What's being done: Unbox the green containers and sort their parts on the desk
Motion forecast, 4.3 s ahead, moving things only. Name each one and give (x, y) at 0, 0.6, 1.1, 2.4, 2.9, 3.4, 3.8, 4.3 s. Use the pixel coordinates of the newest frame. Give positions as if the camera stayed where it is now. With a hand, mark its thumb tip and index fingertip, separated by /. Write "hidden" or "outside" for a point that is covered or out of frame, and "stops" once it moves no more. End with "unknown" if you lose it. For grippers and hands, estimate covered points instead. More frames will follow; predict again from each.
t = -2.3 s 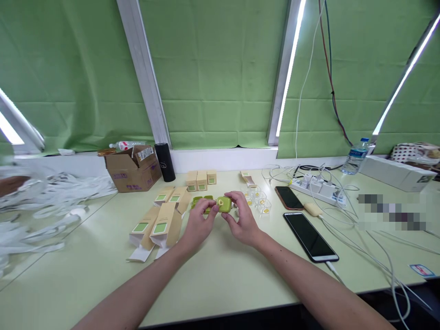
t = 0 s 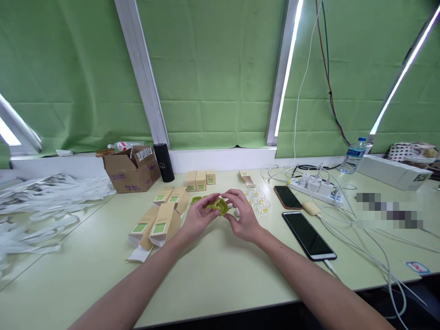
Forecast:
green square lid: (221, 207) (221, 210) (222, 211) (222, 206) (214, 202) (207, 195) (203, 193) (200, 194)
left hand: (221, 211)/(220, 196) (221, 215)/(222, 203) (222, 215)/(224, 204) (221, 212)/(222, 201) (213, 208)/(213, 198) (207, 201)/(204, 190) (201, 192)/(200, 197) (196, 191)/(198, 200)
right hand: (228, 214)/(220, 197) (228, 208)/(223, 206) (229, 207)/(223, 210) (229, 207)/(225, 212) (230, 207)/(225, 212) (227, 207)/(224, 211) (226, 212)/(223, 217) (225, 210)/(222, 215)

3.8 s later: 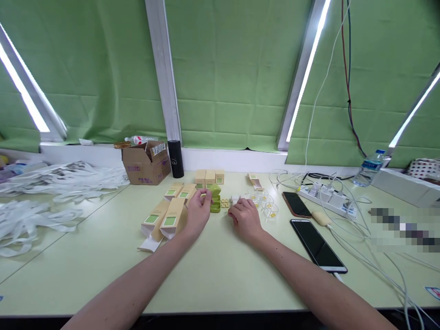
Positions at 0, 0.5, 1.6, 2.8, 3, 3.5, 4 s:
green square lid: (214, 191) (212, 192) (219, 205) (217, 215) stops
left hand: (213, 190)/(211, 195) (209, 188)/(209, 197) (219, 199)/(218, 202) (213, 220)/(208, 227) (213, 220)/(208, 227) (214, 220)/(209, 227) (213, 212)/(210, 218)
right hand: (234, 212)/(231, 217) (233, 210)/(230, 214) (221, 240)/(221, 241) (221, 242)/(221, 241) (221, 239)/(224, 240) (235, 228)/(232, 226) (235, 229)/(232, 227)

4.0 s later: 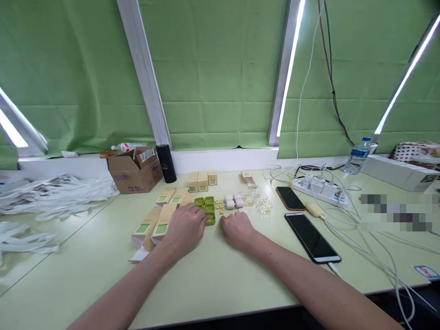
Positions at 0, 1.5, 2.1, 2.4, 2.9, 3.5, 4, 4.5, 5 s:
tan carton with green label: (212, 178) (217, 180) (212, 195) (212, 211) (215, 215) (212, 212) (216, 210) (224, 208) (213, 210)
left hand: (206, 216)/(204, 222) (215, 181)/(216, 175) (209, 197)/(201, 187) (211, 213)/(203, 202) (213, 216)/(206, 206) (207, 208)/(201, 202) (200, 206)/(202, 200) (206, 211)/(207, 204) (213, 217)/(206, 200)
right hand: (230, 231)/(227, 228) (217, 240)/(224, 238) (239, 212)/(239, 211) (251, 212)/(246, 211) (247, 216)/(243, 209) (220, 227)/(214, 196) (221, 225)/(223, 199) (229, 227)/(224, 200) (226, 222)/(226, 198)

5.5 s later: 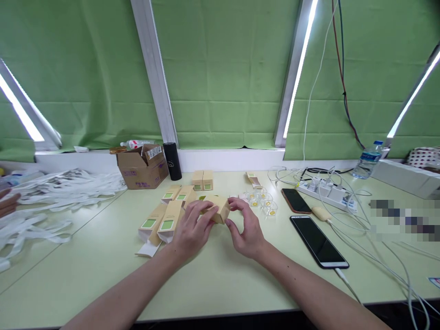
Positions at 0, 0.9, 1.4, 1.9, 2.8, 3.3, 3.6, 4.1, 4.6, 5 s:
tan carton with green label: (220, 210) (222, 212) (222, 212) (220, 211) (217, 211) (214, 210) (215, 212) (216, 211) (215, 204) (202, 193)
clear container with green lid: hidden hidden hidden hidden (219, 211) (218, 210) (222, 213) (224, 210) (235, 204) (233, 217)
left hand: (211, 216)/(218, 208) (218, 221)/(224, 209) (217, 221)/(223, 209) (215, 220)/(217, 204) (213, 220)/(219, 198) (211, 217)/(217, 196) (211, 220)/(223, 201) (207, 217)/(223, 200) (205, 212)/(216, 193) (201, 203)/(195, 183)
right hand: (230, 220)/(229, 208) (230, 221)/(229, 205) (231, 221)/(229, 205) (236, 207)/(242, 196) (237, 215)/(227, 208) (232, 214)/(227, 211) (227, 213)/(225, 214) (229, 206)/(230, 211) (241, 196)/(242, 202) (236, 205)/(240, 208)

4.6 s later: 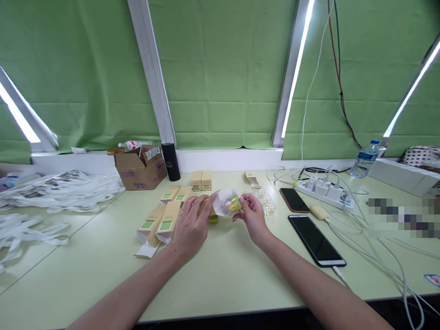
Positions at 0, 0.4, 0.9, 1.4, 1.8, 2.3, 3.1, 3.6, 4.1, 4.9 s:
tan carton with green label: (213, 204) (200, 193) (204, 194) (210, 196) (219, 203) (226, 194) (224, 198) (223, 200) (224, 201) (226, 203)
clear container with green lid: (233, 204) (231, 217) (227, 235) stops
left hand: (204, 213)/(214, 194) (199, 204)/(193, 184) (198, 198)/(198, 191) (201, 200)/(207, 195) (208, 204)/(209, 198) (221, 212)/(220, 193) (222, 211)/(218, 195) (220, 219)/(219, 194) (224, 212)/(220, 192) (227, 216)/(219, 193)
right hand: (239, 196)/(240, 202) (234, 205)/(238, 208) (230, 226)/(229, 228) (226, 216)/(223, 212) (224, 210)/(220, 209) (232, 201)/(229, 200) (227, 205)/(229, 201) (229, 203)/(230, 202) (231, 201)/(230, 201) (233, 200)/(226, 210)

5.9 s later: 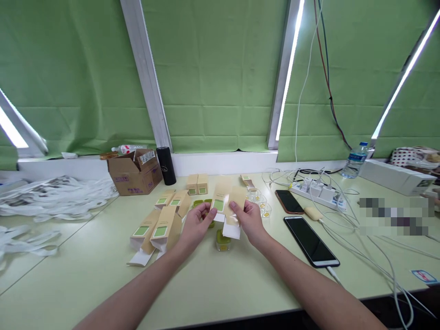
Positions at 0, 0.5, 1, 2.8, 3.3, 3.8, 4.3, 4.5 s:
tan carton with green label: (229, 204) (220, 194) (218, 196) hidden (238, 182) stops
clear container with green lid: (223, 240) (223, 240) (223, 240) (223, 240) (223, 240) (224, 239) (222, 205) (220, 206)
left hand: (218, 208)/(218, 209) (205, 197)/(206, 196) (197, 196)/(204, 196) unknown
right hand: (230, 201)/(228, 203) (236, 202)/(237, 195) (234, 207)/(233, 202) (231, 207)/(231, 204) (235, 203)/(235, 201) (241, 200)/(239, 199) (233, 209)/(231, 203) (221, 220)/(225, 203)

